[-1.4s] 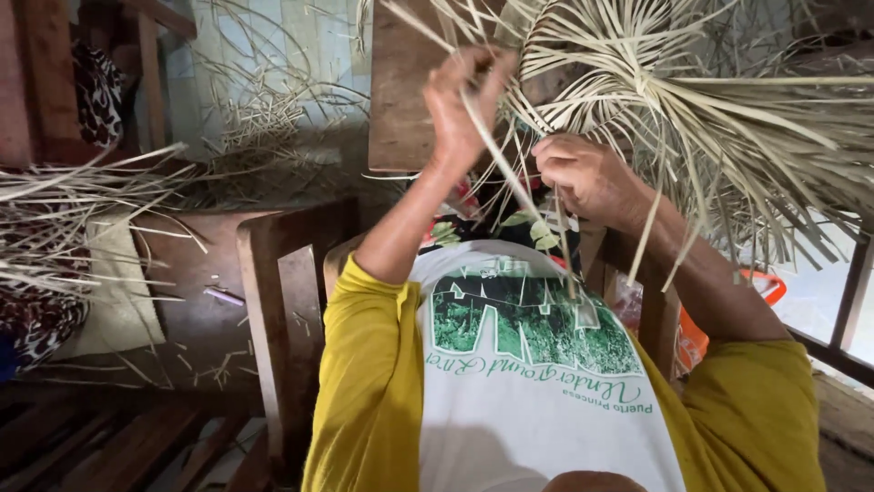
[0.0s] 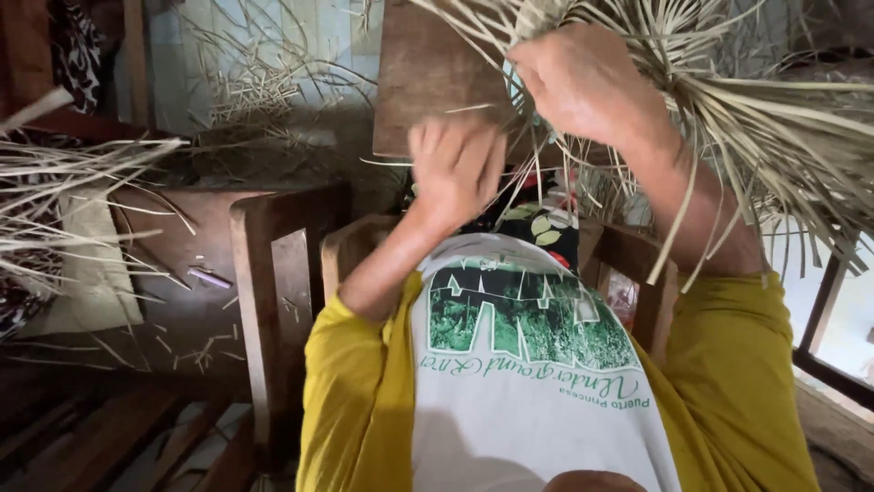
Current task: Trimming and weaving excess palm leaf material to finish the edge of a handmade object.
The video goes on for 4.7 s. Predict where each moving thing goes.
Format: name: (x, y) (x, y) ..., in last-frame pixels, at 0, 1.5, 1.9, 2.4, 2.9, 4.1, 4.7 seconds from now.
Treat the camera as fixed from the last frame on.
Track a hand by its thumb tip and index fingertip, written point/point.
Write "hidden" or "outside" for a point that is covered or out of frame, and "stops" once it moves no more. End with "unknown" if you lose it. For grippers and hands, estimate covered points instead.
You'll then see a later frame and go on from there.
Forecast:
woven palm leaf piece with long loose strands: (672, 75) (667, 76) (665, 76) (664, 73) (663, 72) (653, 83) (658, 80)
left hand: (508, 146)/(491, 148) (508, 108)/(505, 111) (494, 84)/(494, 92) (515, 99)/(513, 96) (513, 105)/(506, 92) (513, 96)/(510, 109) (509, 87)/(510, 93)
right hand: (523, 64)/(514, 66) (514, 64)/(521, 77) (514, 65)/(521, 76) (513, 71)/(515, 78) (504, 63)/(519, 82) (511, 150)/(510, 125) (516, 157)/(509, 137)

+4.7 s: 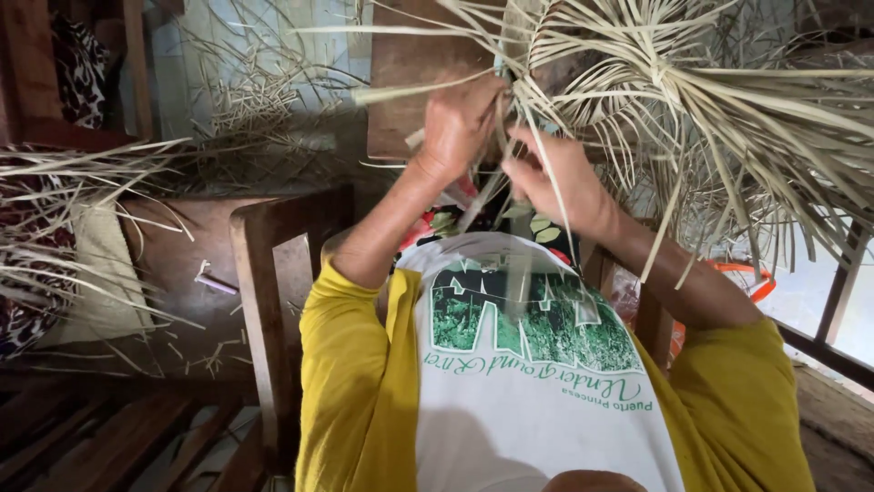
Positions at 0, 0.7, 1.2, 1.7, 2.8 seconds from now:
woven palm leaf piece with long loose strands: (653, 74) (678, 80) (605, 122) (643, 104) (610, 68)
left hand: (502, 86)/(504, 92) (475, 80)/(480, 94) (408, 122)/(413, 148) (485, 187)/(479, 199) (410, 136)/(419, 143)

